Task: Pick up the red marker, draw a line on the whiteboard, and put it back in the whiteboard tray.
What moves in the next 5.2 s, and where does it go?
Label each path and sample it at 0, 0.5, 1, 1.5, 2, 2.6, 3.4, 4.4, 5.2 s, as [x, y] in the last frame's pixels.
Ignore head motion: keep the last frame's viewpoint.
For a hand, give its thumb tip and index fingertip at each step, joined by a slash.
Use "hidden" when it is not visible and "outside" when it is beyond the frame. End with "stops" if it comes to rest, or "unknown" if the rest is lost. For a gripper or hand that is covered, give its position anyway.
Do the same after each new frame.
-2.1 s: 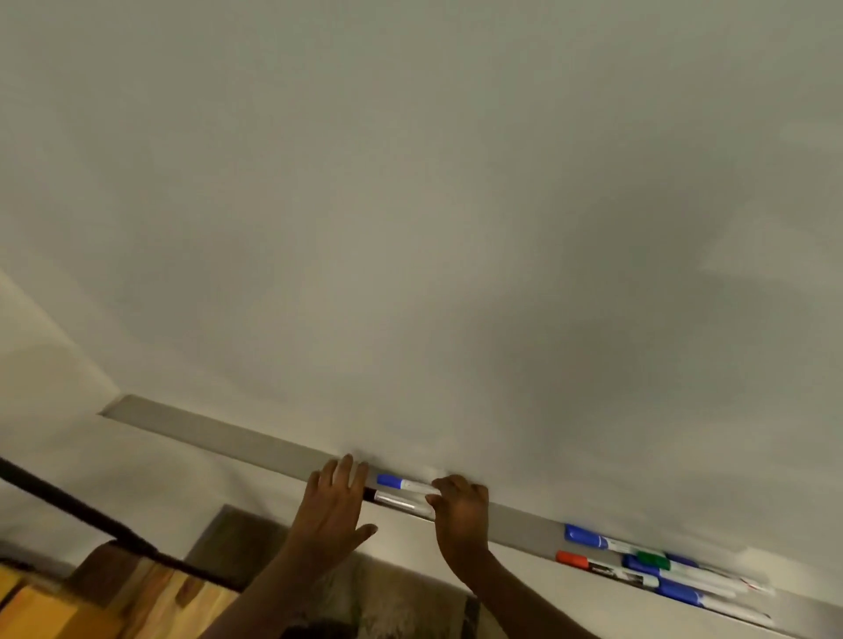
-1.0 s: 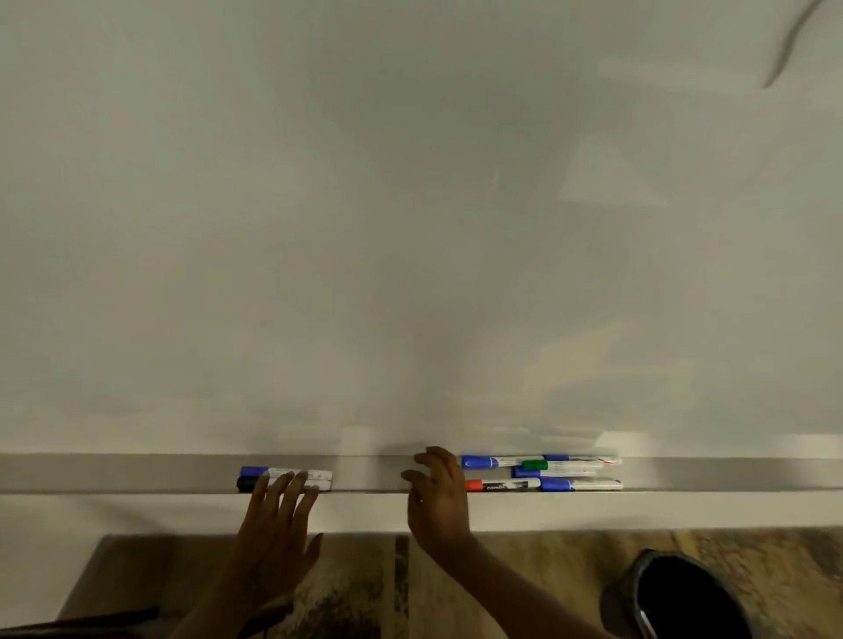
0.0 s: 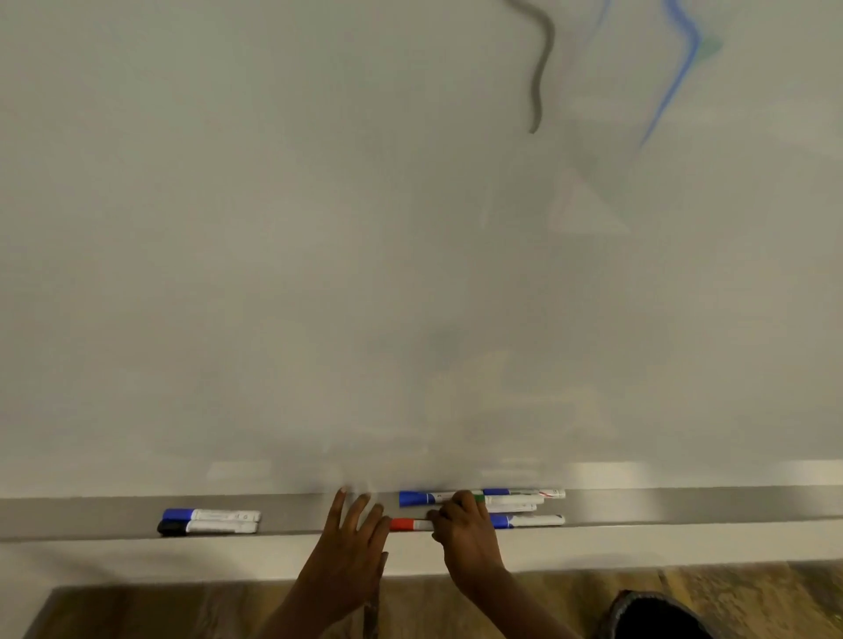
red-capped white marker: [429, 524] [408, 452] [495, 150] outside outside outside outside [604, 222] [265, 316]
left hand: [380, 588]/[374, 543] [398, 440]/[393, 415] [470, 137]/[414, 143] unknown
right hand: [432, 567]/[430, 539] [402, 460]/[401, 444] [471, 144]/[478, 97] unknown

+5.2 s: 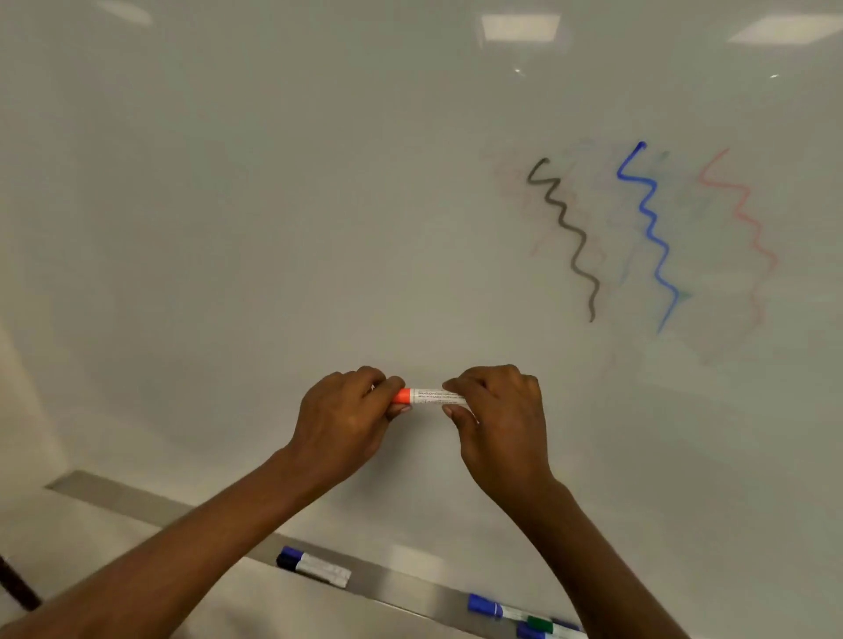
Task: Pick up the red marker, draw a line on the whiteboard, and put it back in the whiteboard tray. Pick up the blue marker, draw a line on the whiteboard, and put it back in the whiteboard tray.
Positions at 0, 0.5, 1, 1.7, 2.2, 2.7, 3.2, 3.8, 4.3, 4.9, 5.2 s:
red-capped white marker: [432, 397] [353, 465] [319, 513] [315, 554] stops
thick white marker with blue cap and band: [507, 613] [507, 613] [507, 613] [507, 613] [507, 613] [507, 613] [507, 613] [494, 621] [523, 549] [579, 414] [646, 335]
left hand: [407, 395]/[396, 382] [325, 469]/[321, 446] [299, 533]/[285, 501] [270, 587]/[246, 586] [287, 592]/[265, 587] [296, 587]/[285, 567] [373, 619]/[373, 598] [430, 632]/[422, 624] [450, 610]/[459, 567] [561, 397]/[551, 384] [613, 305]/[602, 314]
right hand: [449, 404]/[451, 384] [365, 475]/[369, 454] [328, 520]/[332, 513] [327, 583]/[328, 571] [330, 595]/[334, 573] [336, 593]/[336, 576] outside/[466, 612] outside [466, 585]/[474, 575] [563, 420]/[582, 408] [628, 305]/[642, 341]

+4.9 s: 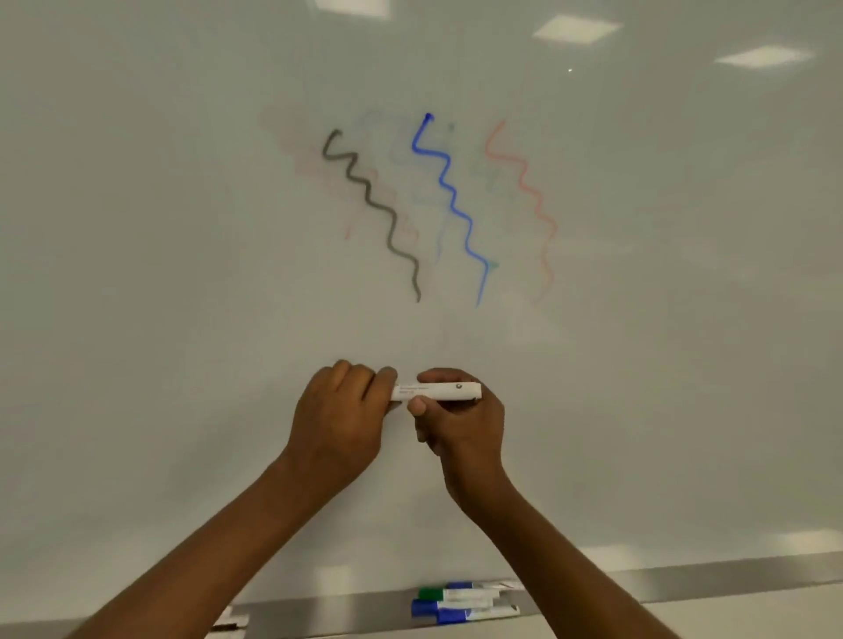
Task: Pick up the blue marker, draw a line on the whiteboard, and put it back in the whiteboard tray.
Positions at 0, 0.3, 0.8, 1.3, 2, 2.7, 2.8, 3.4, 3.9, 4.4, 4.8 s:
thick white marker with blue cap and band: [421, 391] [459, 307] [488, 280] [605, 148] [653, 304] [565, 295] [559, 294] [507, 312] [422, 304] [294, 414] [251, 497]
left hand: [397, 381]/[388, 368] [417, 282]/[411, 292] [469, 272]/[430, 256] [419, 229]/[399, 172] [419, 230]/[448, 199] [483, 307]/[485, 272] [477, 315]/[478, 277] [450, 322]/[453, 311] [350, 329]/[364, 316] [242, 431]/[247, 421] [214, 515]/[218, 498]
right hand: [398, 404]/[417, 388] [422, 281]/[446, 315] [470, 246]/[487, 271] [584, 124]/[582, 123] [642, 281]/[627, 293] [546, 273]/[524, 278] [538, 271]/[516, 275] [479, 279]/[474, 310] [378, 284]/[377, 318] [287, 415]/[315, 371] [246, 502]/[256, 484]

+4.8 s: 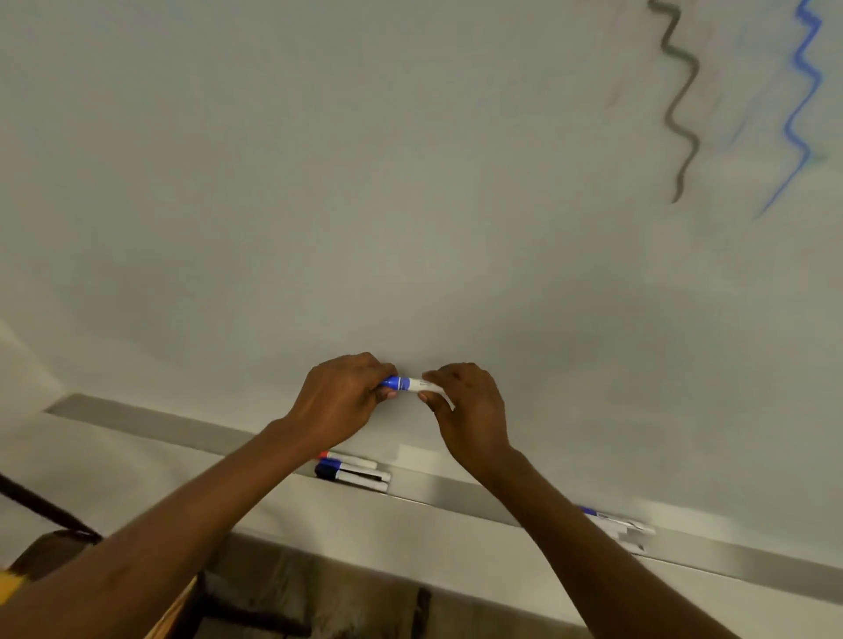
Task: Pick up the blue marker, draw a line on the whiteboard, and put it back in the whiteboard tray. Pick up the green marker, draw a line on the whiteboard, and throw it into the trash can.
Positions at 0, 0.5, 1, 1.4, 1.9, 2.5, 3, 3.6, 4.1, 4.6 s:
thick white marker with blue cap and band: [416, 385] [392, 467] [371, 473] [376, 472] [363, 477] [363, 477] [363, 477] [363, 477] hidden hidden
green-capped white marker: [607, 524] [607, 524] [607, 524] [607, 524] [607, 524] [607, 524] [578, 517] [604, 416] [720, 256] outside
left hand: [392, 393]/[395, 380] [341, 485]/[340, 466] [340, 476]/[324, 470] [364, 488]/[349, 473] [462, 524]/[466, 483] [523, 541]/[532, 512] [530, 550]/[548, 511] [582, 405]/[571, 395] [665, 246]/[657, 262] outside/[788, 186]
right hand: [422, 389]/[428, 375] [397, 472]/[394, 469] [373, 483]/[377, 471] [385, 492]/[389, 471] [500, 508]/[501, 493] [584, 554]/[597, 531] [587, 545]/[595, 524] [603, 405]/[609, 394] [694, 233]/[712, 263] [842, 155]/outside

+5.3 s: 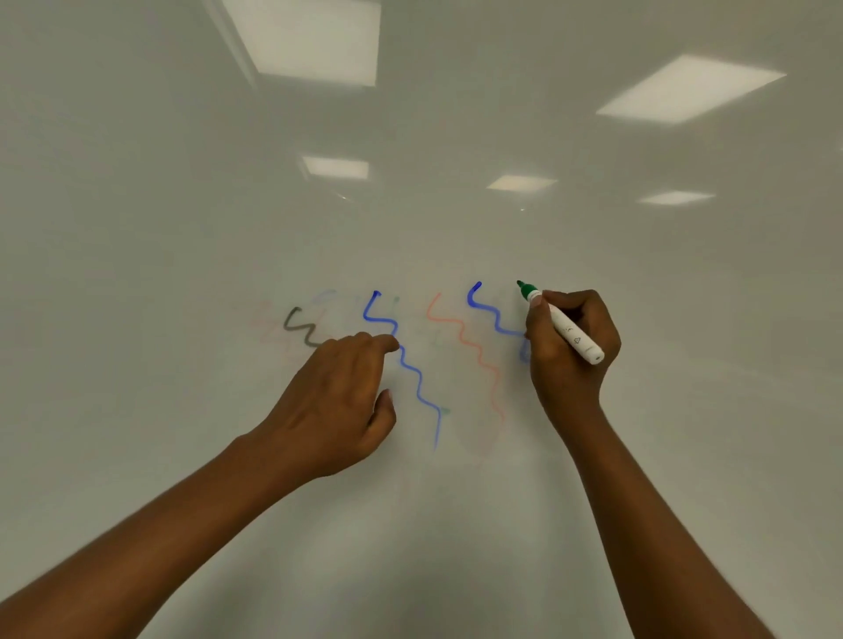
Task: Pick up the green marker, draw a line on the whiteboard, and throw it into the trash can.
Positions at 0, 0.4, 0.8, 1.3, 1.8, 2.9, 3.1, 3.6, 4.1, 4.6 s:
green-capped white marker: [562, 323] [606, 355] [644, 446] [606, 497] [593, 507] outside outside outside outside outside
left hand: [387, 389]/[387, 344] [376, 385]/[409, 352] [416, 410]/[452, 387] [499, 467]/[489, 454] [516, 497]/[499, 490] outside outside outside outside outside
right hand: [541, 298]/[543, 309] [577, 334]/[580, 356] [628, 419]/[629, 441] [565, 472]/[583, 506] [565, 471]/[572, 503] outside outside outside outside outside

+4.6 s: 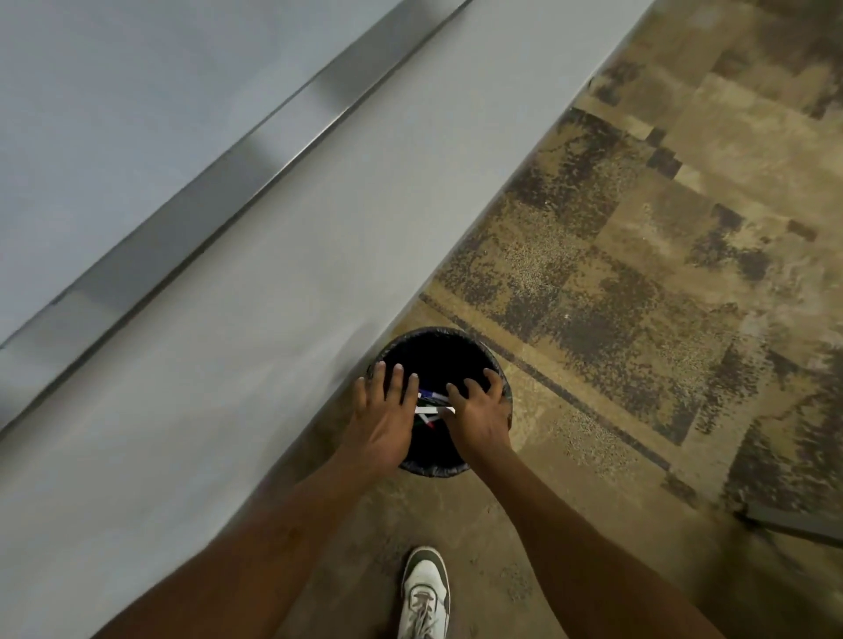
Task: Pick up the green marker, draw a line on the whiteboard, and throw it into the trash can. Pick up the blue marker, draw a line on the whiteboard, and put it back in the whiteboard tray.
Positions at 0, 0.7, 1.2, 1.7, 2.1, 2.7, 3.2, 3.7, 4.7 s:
left hand: [407, 417]/[409, 365] [60, 560]/outside outside outside outside unknown
right hand: [441, 410]/[455, 388] outside/[5, 426] outside outside outside unknown

